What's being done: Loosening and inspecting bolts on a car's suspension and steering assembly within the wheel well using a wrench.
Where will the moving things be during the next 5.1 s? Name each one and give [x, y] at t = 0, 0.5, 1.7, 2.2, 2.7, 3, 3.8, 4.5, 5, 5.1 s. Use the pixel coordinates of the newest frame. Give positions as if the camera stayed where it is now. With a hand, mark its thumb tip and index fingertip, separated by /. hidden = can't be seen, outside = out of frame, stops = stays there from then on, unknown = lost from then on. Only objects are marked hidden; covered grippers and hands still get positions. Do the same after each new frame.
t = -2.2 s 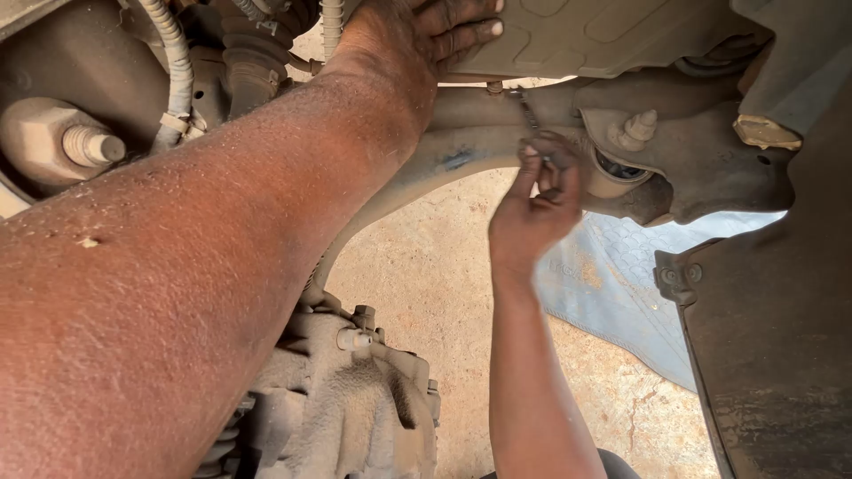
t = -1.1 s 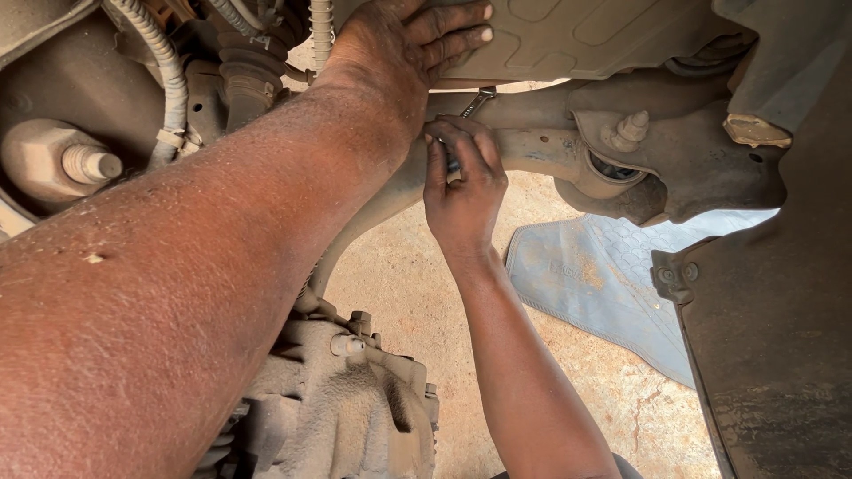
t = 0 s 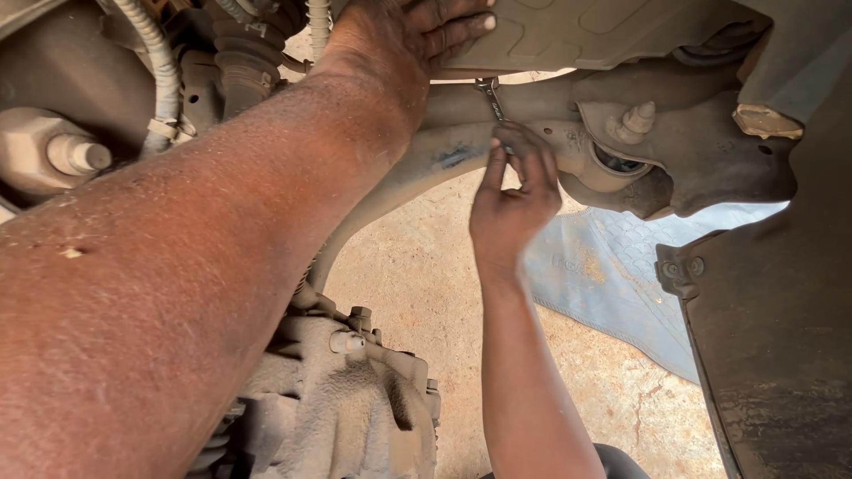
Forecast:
small silver combination wrench: [499, 114] [499, 111] [562, 143] hidden hidden hidden hidden [422, 371] [494, 129] [504, 126]
left hand: [322, 176]/[478, 21] [326, 169]/[479, 22] [301, 160]/[465, 24] [259, 118]/[409, 38] [278, 84]/outside [297, 100]/[409, 11] [366, 104]/[409, 4] [307, 118]/[419, 18] [278, 139]/[448, 35] [263, 148]/[448, 41]
right hand: [500, 142]/[498, 131] [491, 142]/[489, 127] [568, 150]/[602, 128] [412, 425]/[413, 427] [391, 441]/[410, 430] [393, 436]/[410, 429] [385, 444]/[408, 421] [438, 374]/[425, 363] [510, 176]/[511, 155] [518, 164]/[514, 148]

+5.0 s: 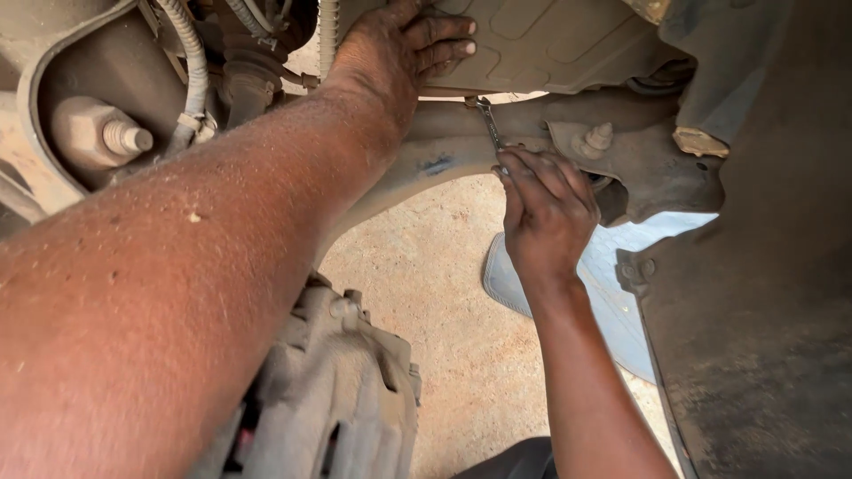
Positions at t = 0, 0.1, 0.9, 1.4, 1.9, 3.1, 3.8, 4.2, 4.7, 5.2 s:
small silver combination wrench: [494, 133] [501, 132] [522, 118] [532, 125] [475, 128] [509, 115] [492, 116] [490, 112] [432, 123] [514, 112]
left hand: [309, 130]/[458, 55] [296, 137]/[458, 61] [311, 148]/[470, 61] [318, 153]/[471, 51] [314, 144]/[456, 49] [305, 126]/[452, 46] [317, 136]/[458, 50] [318, 151]/[458, 43] [303, 131]/[444, 61] [296, 156]/[448, 51]
right hand: [505, 173]/[507, 155] [511, 165]/[508, 151] [544, 142]/[549, 129] [548, 145]/[556, 138] [464, 155]/[472, 145] [523, 142]/[539, 133] [499, 144]/[506, 134] [499, 139]/[510, 130] [419, 141]/[424, 124] [523, 130]/[526, 121]

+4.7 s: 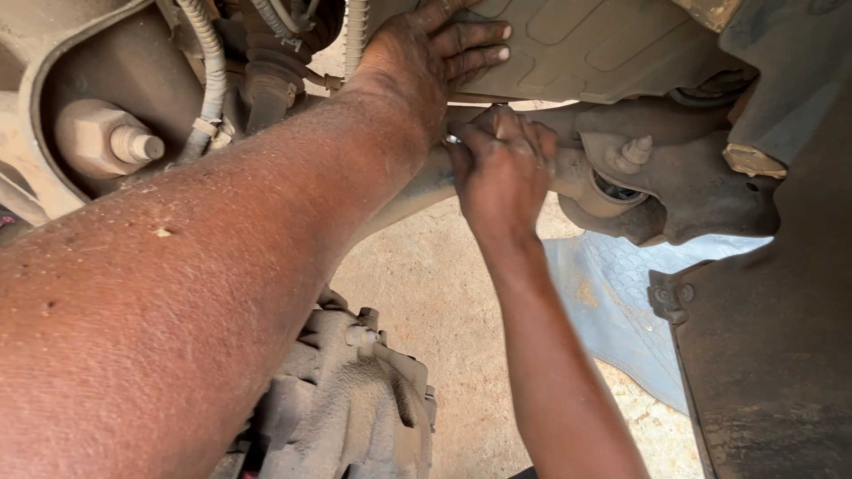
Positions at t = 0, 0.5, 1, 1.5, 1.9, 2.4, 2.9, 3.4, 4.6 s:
small silver combination wrench: [465, 130] [555, 122] [512, 125] [493, 127] [552, 124] [524, 133] [495, 122] [535, 133] [546, 130]
left hand: [330, 135]/[483, 65] [321, 161]/[488, 56] [334, 154]/[492, 61] [334, 142]/[489, 66] [336, 144]/[491, 53] [336, 134]/[487, 60] [336, 118]/[485, 75] [325, 129]/[483, 68] [345, 131]/[503, 64]
right hand: [450, 149]/[457, 131] [563, 143]/[567, 132] [495, 147]/[501, 138] [476, 154]/[477, 143] [557, 139]/[566, 139] [525, 150]/[527, 152] [467, 154]/[474, 132] [544, 152]/[549, 153] [556, 146]/[554, 151]

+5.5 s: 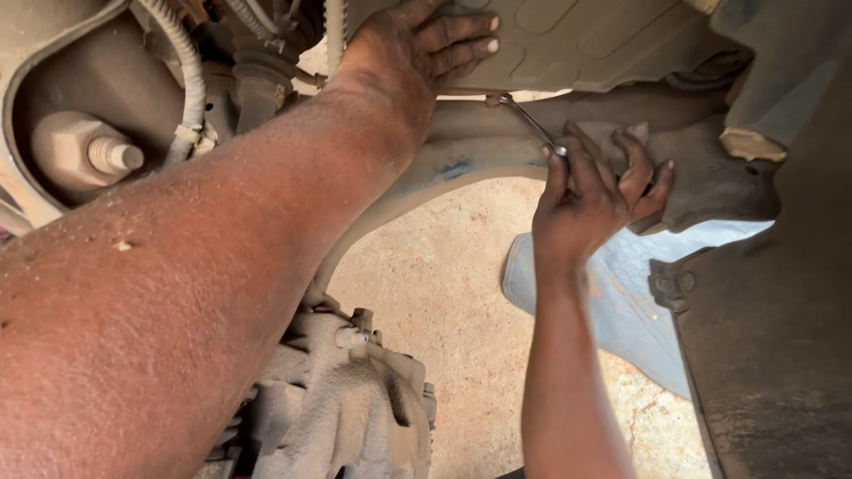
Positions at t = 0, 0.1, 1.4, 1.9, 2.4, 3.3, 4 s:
small silver combination wrench: [534, 125] [541, 118] [544, 130] [496, 123] [490, 120] [509, 138] hidden
left hand: [307, 133]/[466, 66] [304, 135]/[467, 65] [315, 140]/[477, 59] [321, 134]/[463, 63] [328, 145]/[480, 64] [322, 149]/[477, 52] [316, 142]/[469, 37]
right hand: [552, 147]/[564, 135] [547, 143]/[556, 140] [546, 146]/[558, 139] [488, 142]/[492, 137] [476, 137]/[474, 130] [547, 148]/[535, 150] [480, 219]/[488, 214]

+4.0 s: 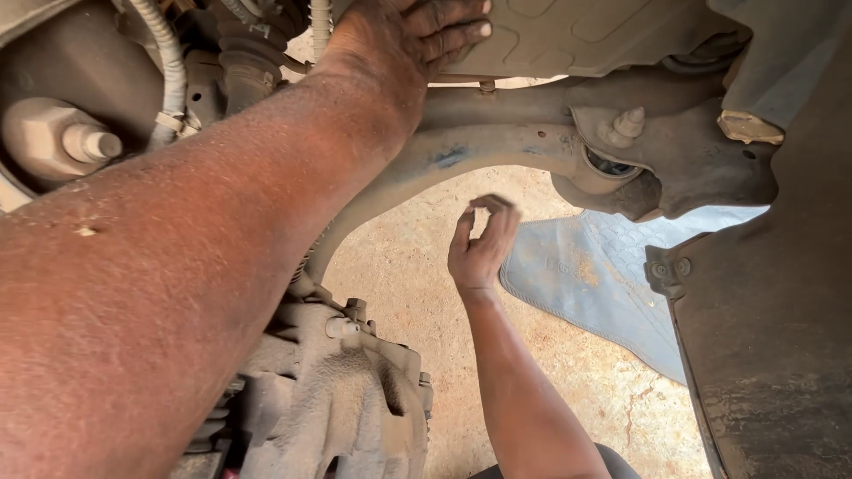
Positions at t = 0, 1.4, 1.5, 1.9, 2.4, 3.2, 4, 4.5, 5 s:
small silver combination wrench: hidden hidden hidden [493, 135] [485, 119] [501, 101] [537, 87] [536, 88] [516, 101]
left hand: [295, 134]/[452, 19] [331, 124]/[451, 47] [334, 123]/[452, 44] [320, 118]/[451, 58] [306, 131]/[448, 62] [304, 118]/[437, 59] [307, 123]/[454, 60] [300, 121]/[458, 50] [308, 120]/[452, 52]
right hand: [471, 210]/[479, 205] [399, 134]/[435, 129] [402, 129]/[424, 120] [474, 150]/[474, 132] [496, 157]/[478, 142] [507, 126]/[504, 122] [565, 103]/[587, 97] [562, 104]/[563, 92] [527, 119]/[519, 115]

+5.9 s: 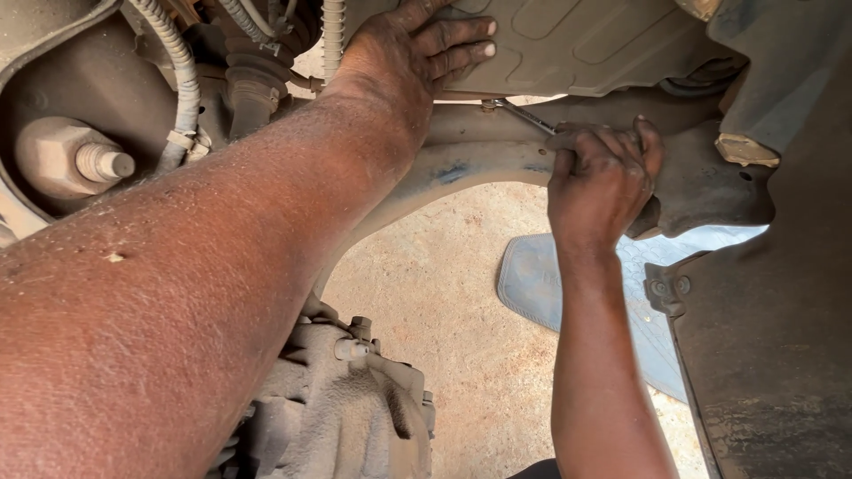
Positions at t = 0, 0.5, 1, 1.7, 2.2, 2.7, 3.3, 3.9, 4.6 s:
small silver combination wrench: [534, 120] [529, 122] [515, 124] [523, 127] [528, 129] [517, 138] [438, 216] [486, 405] [486, 405]
left hand: [310, 133]/[467, 66] [290, 144]/[428, 80] [314, 153]/[461, 70] [314, 137]/[457, 84] [302, 138]/[455, 82] [295, 149]/[451, 86] [308, 149]/[446, 90] [305, 139]/[452, 81] [302, 154]/[462, 77]
right hand: [571, 143]/[555, 148] [550, 141]/[540, 146] [532, 151]/[525, 151] [516, 158]/[507, 148] [560, 154]/[558, 161] [516, 151]/[520, 165] [463, 260]/[465, 247] [583, 84]/[528, 96] [588, 86]/[528, 53]

